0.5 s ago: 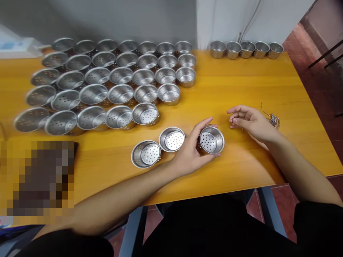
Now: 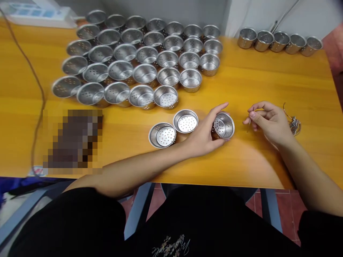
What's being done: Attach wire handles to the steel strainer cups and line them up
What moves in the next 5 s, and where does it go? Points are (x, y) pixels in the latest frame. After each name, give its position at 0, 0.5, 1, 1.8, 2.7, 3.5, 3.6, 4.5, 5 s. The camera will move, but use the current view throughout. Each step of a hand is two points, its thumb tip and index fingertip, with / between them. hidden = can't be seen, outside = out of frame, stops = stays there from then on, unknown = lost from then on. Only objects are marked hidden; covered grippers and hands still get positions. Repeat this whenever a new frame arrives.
perforated steel strainer cup: (223, 126) (225, 128) (228, 130) (226, 126) (228, 129) (230, 133) (231, 134) (231, 136) (230, 132)
curved wire handle: (250, 123) (245, 124) (246, 133) (240, 128) hidden hidden hidden hidden (237, 139)
left hand: (231, 142)/(230, 103) (229, 143)/(227, 104) (234, 150)/(233, 112) (224, 137)/(232, 113) (228, 139)/(237, 118) (230, 147)/(240, 125) (230, 147)/(239, 125) (231, 151)/(242, 128) (231, 144)/(239, 122)
right hand: (249, 113)/(251, 114) (252, 117)/(252, 117) (261, 120)/(256, 127) (256, 133)/(255, 147) (234, 144)/(245, 152) (229, 148)/(252, 152) (228, 149)/(252, 152) (229, 151)/(250, 153) (236, 142)/(247, 151)

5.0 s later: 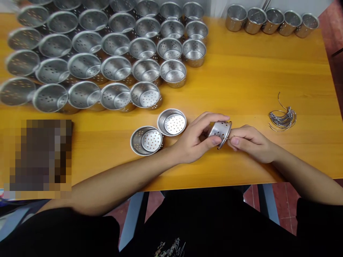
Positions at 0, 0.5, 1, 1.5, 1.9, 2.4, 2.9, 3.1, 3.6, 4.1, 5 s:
perforated steel strainer cup: (220, 133) (222, 133) (221, 133) (221, 131) (220, 130) (222, 132) (221, 128) (221, 128) (220, 129) (217, 131) (230, 99)
curved wire handle: (229, 140) hidden hidden hidden hidden hidden hidden hidden (230, 123) (228, 122) hidden
left hand: (222, 147)/(230, 120) (224, 146)/(231, 121) (222, 142)/(229, 120) (222, 142)/(228, 119) (222, 142)/(228, 118) (223, 144)/(229, 119) (224, 145)/(228, 118) (224, 143)/(228, 117) (222, 143)/(226, 117) (219, 142)/(226, 117) (212, 127)/(212, 100)
right hand: (228, 144)/(240, 151) (225, 139)/(242, 149) (223, 140)/(240, 149) (223, 139)/(239, 148) (223, 139)/(237, 147) (225, 141)/(238, 149) (226, 138)/(235, 147) (225, 138)/(234, 148) (226, 135)/(227, 139) (227, 125)/(226, 125) (235, 113)/(230, 109)

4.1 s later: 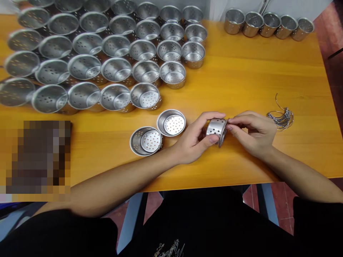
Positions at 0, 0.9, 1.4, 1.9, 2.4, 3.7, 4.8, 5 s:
perforated steel strainer cup: (217, 131) (229, 99) (302, 52) (300, 45) (306, 42) stops
perforated steel strainer cup: (171, 123) (171, 123) (171, 123) (171, 123) (171, 123) (205, 123) stops
left hand: (218, 141)/(225, 117) (211, 128)/(211, 101) (219, 135)/(222, 119) (219, 135)/(223, 124) (224, 147)/(228, 142) (223, 167)/(225, 171) stops
right hand: (226, 125)/(225, 125) (234, 113)/(229, 110) (298, 57)/(303, 56) (297, 51)/(300, 50) (299, 45)/(303, 31) (227, 128)/(208, 123) (275, 106)/(275, 107) (278, 100)/(277, 97)

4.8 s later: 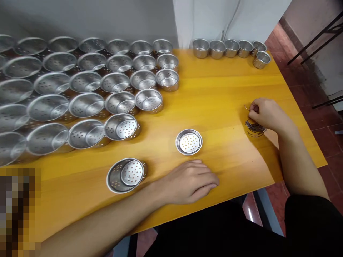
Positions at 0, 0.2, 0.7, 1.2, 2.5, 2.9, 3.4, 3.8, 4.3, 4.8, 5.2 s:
perforated steel strainer cup: (189, 141) (189, 141) (189, 141) (189, 141) (189, 141) (195, 148) stops
curved wire handle: (247, 108) (247, 107) (248, 104) (249, 101) (243, 102) (243, 103) (248, 101) (245, 107) (245, 104) (244, 105) (218, 112)
left hand: (215, 186)/(217, 187) (215, 186)/(217, 187) (215, 185)/(216, 188) (214, 186)/(215, 189) (204, 158)/(182, 126) (202, 156)/(191, 128) (203, 159)/(194, 128) stops
right hand: (252, 113)/(253, 114) (253, 108)/(251, 106) (252, 116)/(250, 109) (246, 108)/(256, 99) (250, 106)/(246, 98) (250, 109)/(249, 97) (252, 112)/(250, 99) (253, 108)/(254, 95) (253, 116)/(246, 105) (247, 117)/(245, 107) (228, 128)/(220, 110)

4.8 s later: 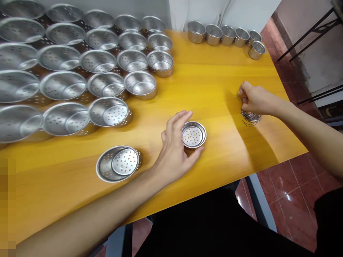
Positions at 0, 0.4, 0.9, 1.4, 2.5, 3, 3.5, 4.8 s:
perforated steel strainer cup: (193, 135) (195, 135) (195, 135) (196, 137) (198, 137) (196, 139) (195, 140) (203, 148)
curved wire handle: (239, 95) (216, 98) (210, 106) (222, 105) (221, 113) (215, 122) (212, 137) hidden
left hand: (201, 147)/(190, 114) (201, 147)/(191, 112) (202, 147)/(188, 111) (206, 149)/(188, 111) (211, 155)/(190, 112) (210, 160)/(198, 121) (211, 169)/(203, 119) (213, 173)/(210, 135)
right hand: (242, 107)/(240, 97) (226, 114)/(217, 96) (213, 125)/(210, 125) (212, 112)/(210, 101) (218, 110)/(215, 112) (228, 108)/(226, 123) (226, 134)/(232, 145) (212, 141)/(227, 148)

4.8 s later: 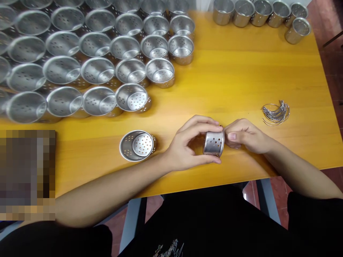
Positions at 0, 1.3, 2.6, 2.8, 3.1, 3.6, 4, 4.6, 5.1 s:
perforated steel strainer cup: (214, 143) (215, 145) (213, 134) stops
left hand: (221, 170)/(223, 131) (222, 170)/(225, 135) (221, 156)/(223, 125) stops
right hand: (225, 138)/(240, 147) (221, 147)/(239, 149) (218, 135)/(226, 144) (218, 135)/(226, 144) (217, 135)/(227, 144) (217, 137)/(231, 146) (217, 137)/(231, 147) (217, 138)/(229, 147) (217, 137)/(227, 147)

